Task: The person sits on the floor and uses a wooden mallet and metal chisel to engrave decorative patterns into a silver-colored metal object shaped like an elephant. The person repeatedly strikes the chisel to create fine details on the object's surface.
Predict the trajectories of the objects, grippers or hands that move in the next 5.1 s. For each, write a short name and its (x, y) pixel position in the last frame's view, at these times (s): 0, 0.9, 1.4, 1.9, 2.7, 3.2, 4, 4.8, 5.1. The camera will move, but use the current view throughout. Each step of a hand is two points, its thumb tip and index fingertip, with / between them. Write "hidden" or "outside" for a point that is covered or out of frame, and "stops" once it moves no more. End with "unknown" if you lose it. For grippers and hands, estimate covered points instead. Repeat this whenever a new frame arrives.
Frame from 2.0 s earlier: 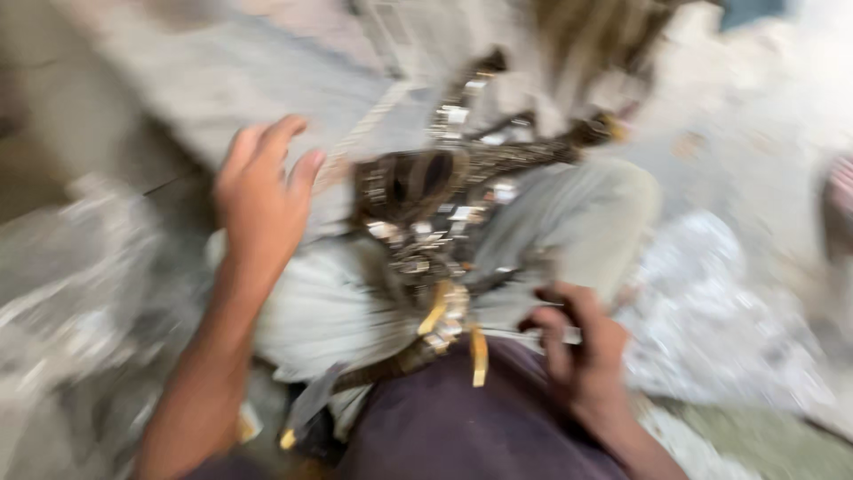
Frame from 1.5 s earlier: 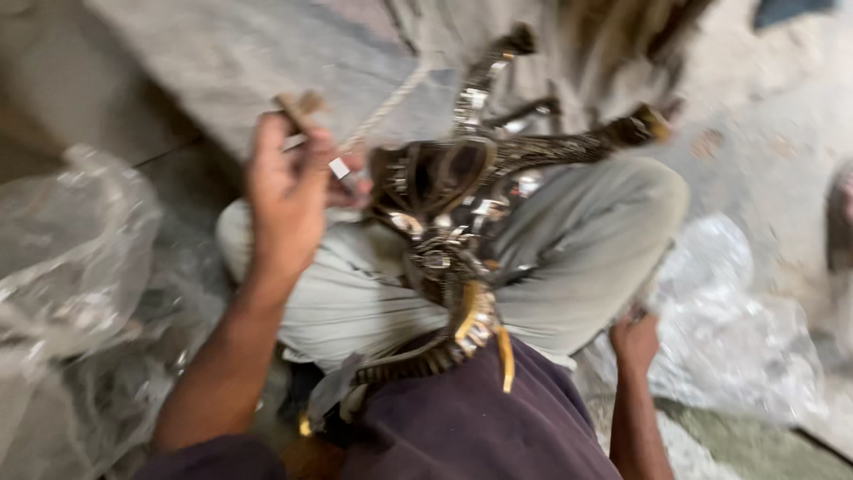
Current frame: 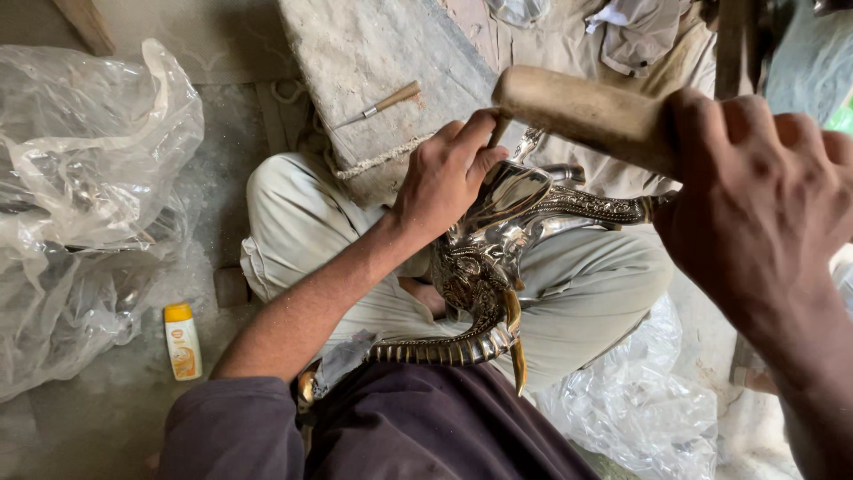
wooden mallet: (653, 133) (663, 147) (656, 163) (650, 174) (646, 175) (648, 178) (633, 172) (626, 183) (618, 186)
metal chisel: (494, 136) (481, 145) (480, 161) hidden hidden (462, 183) hidden hidden hidden
left hand: (506, 152)/(493, 121) (497, 159)/(483, 140) (494, 165)/(483, 149) (488, 166)/(477, 154) (485, 176)/(477, 161) (483, 182)/(472, 172) (482, 191)/(473, 174) (474, 201)/(467, 176) (472, 204)/(465, 190)
right hand: (691, 152)/(698, 117) (671, 154)/(673, 124) (657, 161)/(656, 131) (644, 180)/(643, 140) (629, 163)/(624, 129) (619, 167)/(612, 129) (642, 160)/(623, 137) (621, 175)/(602, 144) (620, 173)/(604, 156)

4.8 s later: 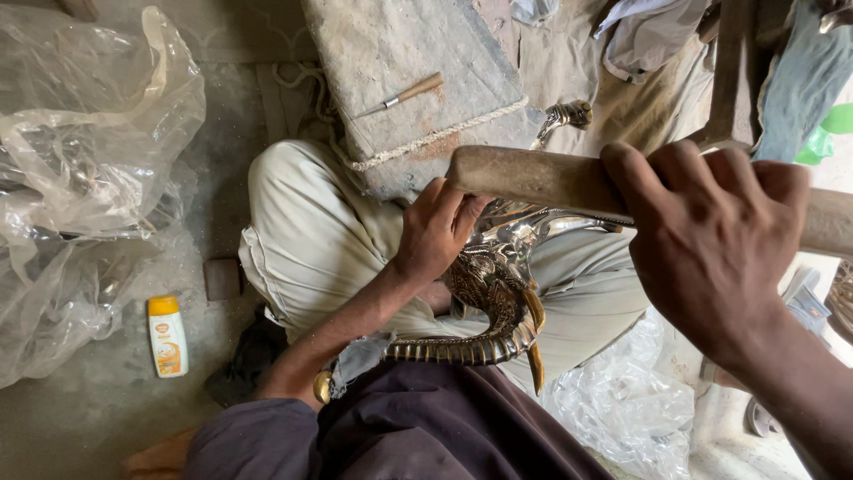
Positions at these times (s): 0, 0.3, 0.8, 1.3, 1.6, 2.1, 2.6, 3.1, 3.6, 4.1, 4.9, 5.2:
wooden mallet: (646, 193) (638, 195) (615, 184) (646, 199) (619, 174) (664, 189) (672, 196) (705, 202) (721, 152) (684, 162) (722, 122) (689, 130)
metal chisel: hidden hidden (472, 198) (468, 203) (465, 207) (484, 181) (504, 152) (526, 122) (549, 136) (545, 138) (544, 139) (537, 138)
left hand: (484, 201)/(478, 176) (483, 205)/(476, 190) (483, 210)/(477, 190) (483, 212)/(473, 195) (481, 213)/(471, 199) (479, 215)/(471, 199) (484, 214)/(474, 204) (530, 142)/(526, 113) (543, 164)/(556, 122) (542, 166)/(550, 127) (540, 168)/(550, 129) (539, 165)/(544, 131)
right hand: (641, 185)/(626, 153) (641, 183)/(627, 165) (635, 192)/(629, 161) (625, 181)/(630, 169) (627, 193)/(632, 162) (641, 196)/(640, 167) (652, 187)/(654, 169) (679, 254)/(719, 209) (713, 196)/(737, 154) (713, 197)/(731, 156) (733, 175)/(745, 147) (728, 163)/(729, 135)

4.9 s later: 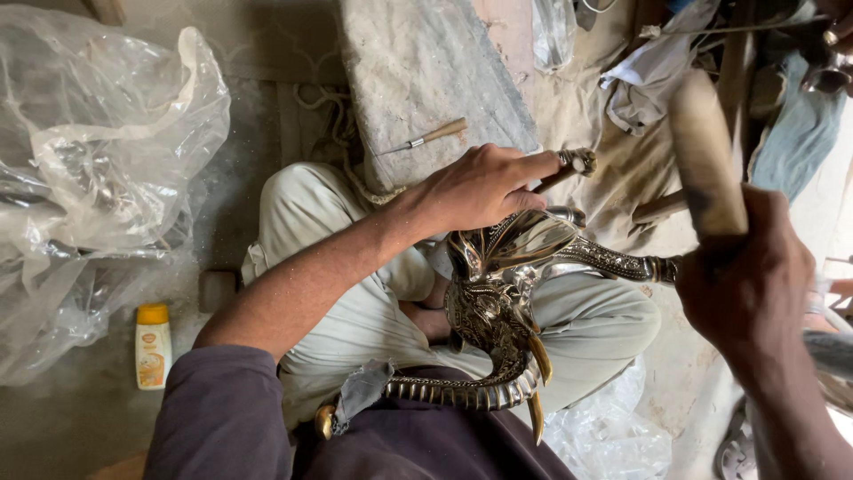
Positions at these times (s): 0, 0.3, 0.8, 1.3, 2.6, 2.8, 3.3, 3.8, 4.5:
wooden mallet: (713, 187) (684, 190) (670, 189) (647, 160) (636, 101) (638, 98) (650, 106) (618, 109) (630, 131)
metal chisel: (549, 181) (544, 180) (530, 182) (521, 173) (499, 163) (497, 161) (492, 163) (488, 168) (482, 177)
left hand: (544, 208)/(556, 173) (544, 206)/(550, 174) (534, 206)/(531, 181) (527, 196)/(526, 169) (513, 177)/(497, 164) (512, 176)/(496, 166) (510, 177)/(492, 169) (507, 182)/(490, 177) (503, 186)/(484, 188)
right hand: (720, 235)/(732, 212) (717, 225)/(719, 199) (715, 211)/(729, 178) (693, 188)/(697, 161) (642, 98)/(650, 69) (638, 96)/(648, 73) (605, 92)/(635, 94) (597, 112)/(617, 93) (594, 126)/(618, 108)

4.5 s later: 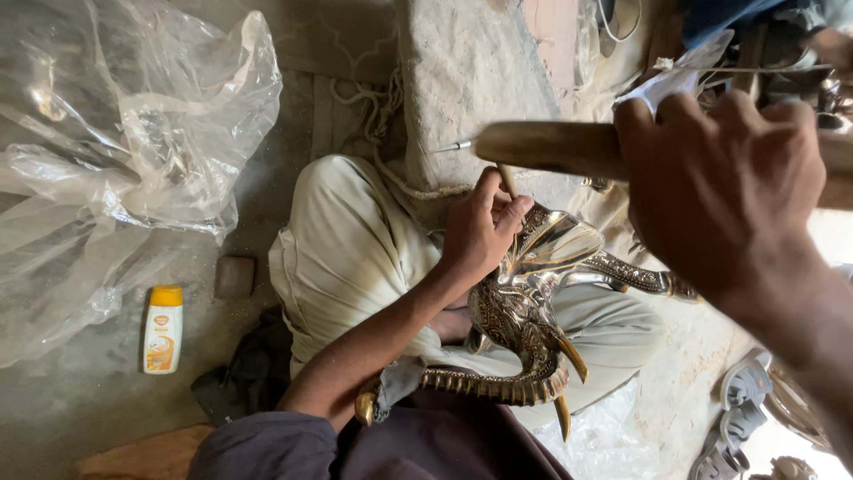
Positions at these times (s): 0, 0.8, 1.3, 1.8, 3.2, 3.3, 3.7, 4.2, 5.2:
wooden mallet: (666, 157) (656, 178) (629, 187) (666, 204) (665, 218) (619, 223) (634, 236) (655, 268) (706, 301)
metal chisel: (509, 188) (501, 206) (495, 213) hidden hidden hidden hidden (371, 204) (485, 185)
left hand: (529, 198)/(509, 199) (520, 212)/(505, 213) (518, 217)/(504, 219) (512, 226)/(505, 219) (495, 238)/(487, 230) (490, 236)/(480, 228) (479, 242)/(479, 231) (395, 216)/(380, 196) (499, 204)/(488, 183)
right hand: (633, 150)/(656, 135) (623, 170)/(624, 151) (622, 187)/(620, 164) (614, 198)/(603, 179) (632, 212)/(638, 188) (626, 214)/(638, 189) (620, 226)/(631, 205) (616, 311)/(641, 314) (645, 342)/(672, 327)

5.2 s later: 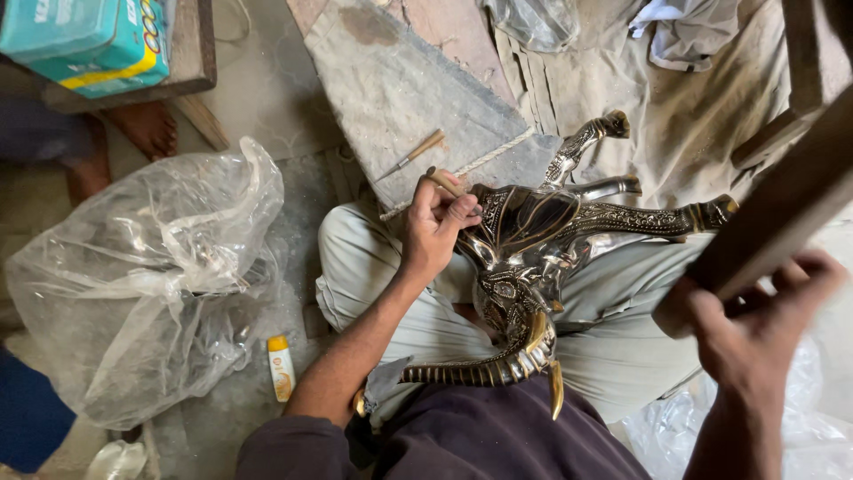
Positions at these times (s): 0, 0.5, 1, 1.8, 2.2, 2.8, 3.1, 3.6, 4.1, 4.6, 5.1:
wooden mallet: (773, 207) (516, 135) (582, 146) (666, 202) (716, 218) (684, 180) (691, 194) (669, 180) (668, 194) (646, 199) (636, 201)
metal chisel: (450, 188) (452, 193) (453, 198) (406, 177) (528, 150) (532, 160) (520, 163) (508, 166) hidden hidden hidden
left hand: (469, 198)/(458, 184) (469, 199)/(462, 190) (470, 203)/(463, 200) (429, 180)/(420, 177) (539, 168)/(532, 130) (540, 177)/(541, 144) (531, 177)/(529, 144) (524, 180)/(509, 164) (511, 189)/(507, 170) (510, 189)/(503, 172) (511, 198)/(505, 181)
right hand: (688, 287)/(741, 256) (572, 128)/(556, 92) (560, 140)/(553, 119) (690, 241)/(707, 201) (677, 265)/(720, 236) (703, 200)/(712, 158) (696, 189)/(705, 162) (695, 190)/(699, 166) (679, 187)/(680, 168) (658, 200)/(659, 165) (652, 199)/(653, 169)

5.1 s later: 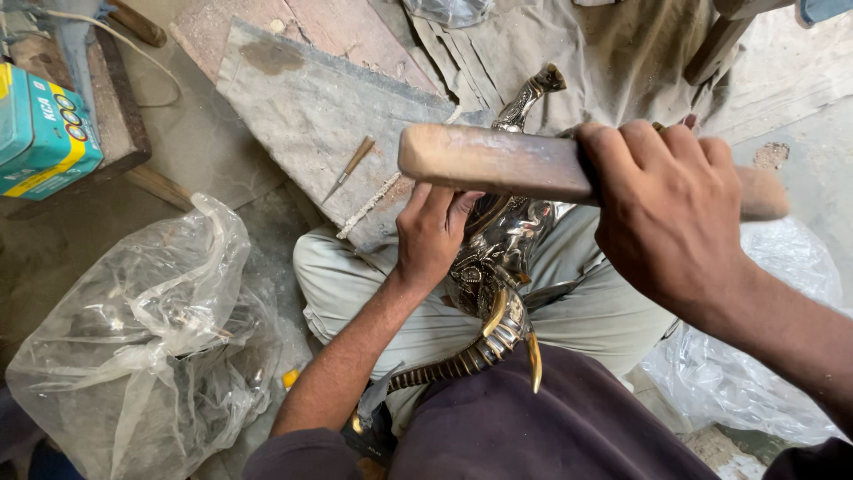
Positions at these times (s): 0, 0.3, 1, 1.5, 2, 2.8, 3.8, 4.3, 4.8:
wooden mallet: (590, 172) (591, 174) (592, 189) (589, 194) (565, 210) (541, 193) (542, 208) (561, 213) (564, 209)
left hand: (474, 194)/(464, 179) (475, 197)/(467, 176) (475, 206)/(471, 183) (478, 212)/(476, 190) (472, 215)/(469, 204) (473, 216)/(473, 200) (470, 225)/(468, 211) stops
right hand: (606, 167)/(599, 136) (606, 169)/(595, 135) (599, 186)/(585, 148) (597, 193)/(571, 155) (587, 205)/(559, 167) (581, 204)/(557, 162) (575, 207)/(553, 173) (576, 209)/(558, 175) (575, 211)/(559, 176)

